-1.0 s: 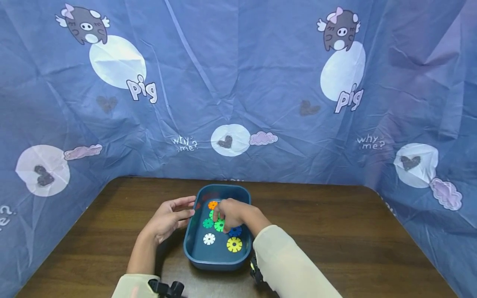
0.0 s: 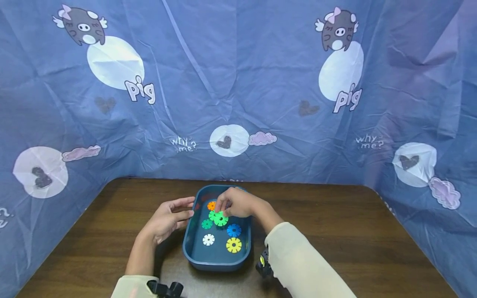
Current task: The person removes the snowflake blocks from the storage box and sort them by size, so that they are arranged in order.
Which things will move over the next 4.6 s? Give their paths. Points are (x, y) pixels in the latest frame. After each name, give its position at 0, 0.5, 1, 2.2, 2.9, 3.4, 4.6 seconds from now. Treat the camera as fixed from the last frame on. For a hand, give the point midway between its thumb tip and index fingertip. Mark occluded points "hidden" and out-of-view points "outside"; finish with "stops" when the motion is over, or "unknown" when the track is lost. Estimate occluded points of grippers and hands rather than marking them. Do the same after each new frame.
large light green snowflake block: (221, 219) (239, 198) (263, 199) (267, 204) stops
right hand: (220, 210) (238, 191) (264, 193) (271, 198) (250, 182) (224, 200) (223, 226)

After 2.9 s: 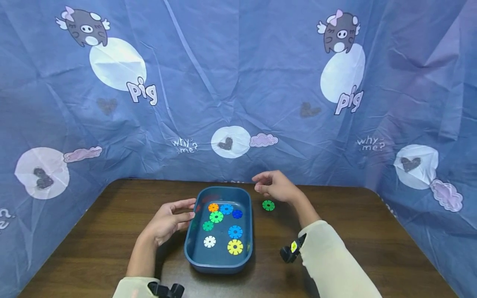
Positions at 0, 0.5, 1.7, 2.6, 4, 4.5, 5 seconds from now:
large blue snowflake block: (236, 232) (236, 232) (226, 231) (223, 224) (280, 198) (282, 208) (281, 206)
right hand: (251, 183) (225, 202) (224, 228) (220, 216) (277, 192) (282, 203) (282, 201)

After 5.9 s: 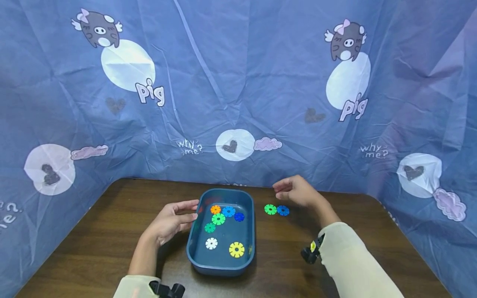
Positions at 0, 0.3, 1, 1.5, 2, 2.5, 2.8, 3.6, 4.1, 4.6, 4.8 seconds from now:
large yellow snowflake block: (236, 249) (236, 249) (236, 249) (236, 249) (234, 249) (231, 245) (231, 243) (250, 210) (283, 205) (297, 211) (297, 213)
right hand: (270, 191) (248, 193) (226, 226) (226, 241) (231, 248) (228, 245) (225, 239) (246, 204) (280, 200) (294, 206) (296, 208)

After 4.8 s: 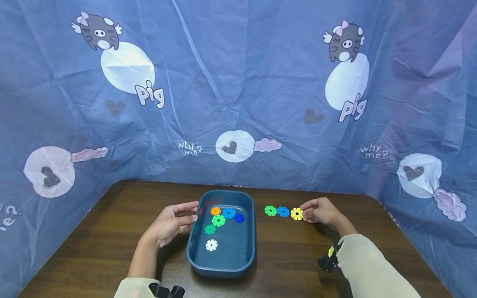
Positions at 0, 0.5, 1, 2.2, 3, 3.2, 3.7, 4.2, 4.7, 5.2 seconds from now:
large blue snowflake block: (229, 213) (229, 213) (229, 213) hidden (224, 221) (222, 227) (222, 228) (224, 228) (223, 228) (240, 208)
large light green snowflake block: (218, 220) (218, 220) (218, 220) (218, 220) (215, 227) (213, 237) stops
right hand: (296, 209) (296, 208) (291, 201) (219, 209) (215, 224) (215, 230) (218, 227) (221, 226) (221, 219) (239, 200)

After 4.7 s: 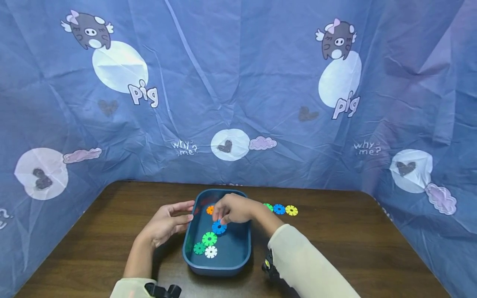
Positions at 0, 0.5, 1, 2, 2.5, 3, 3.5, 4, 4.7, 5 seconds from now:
large blue snowflake block: (219, 227) (236, 206) (281, 194) (305, 210) stops
right hand: (217, 218) (235, 199) (279, 188) (302, 204) (303, 206) (301, 202) (284, 194) (268, 187) (238, 196) (226, 207)

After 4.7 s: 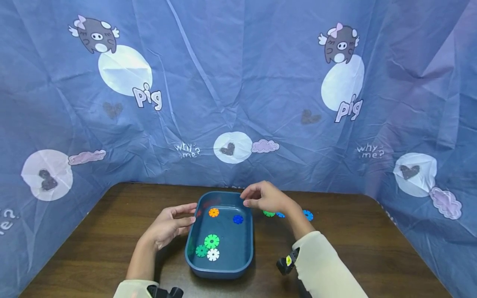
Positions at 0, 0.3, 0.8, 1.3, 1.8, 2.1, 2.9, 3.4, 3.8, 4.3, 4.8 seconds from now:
large light green snowflake block: (212, 242) (212, 242) (212, 242) (212, 242) (212, 241) (214, 239) (222, 219) (245, 200) (271, 191) (299, 191) (317, 212)
right hand: (241, 198) (228, 209) (217, 227) (211, 235) (210, 237) (212, 235) (221, 212) (244, 194) (268, 185) (297, 185) (314, 206)

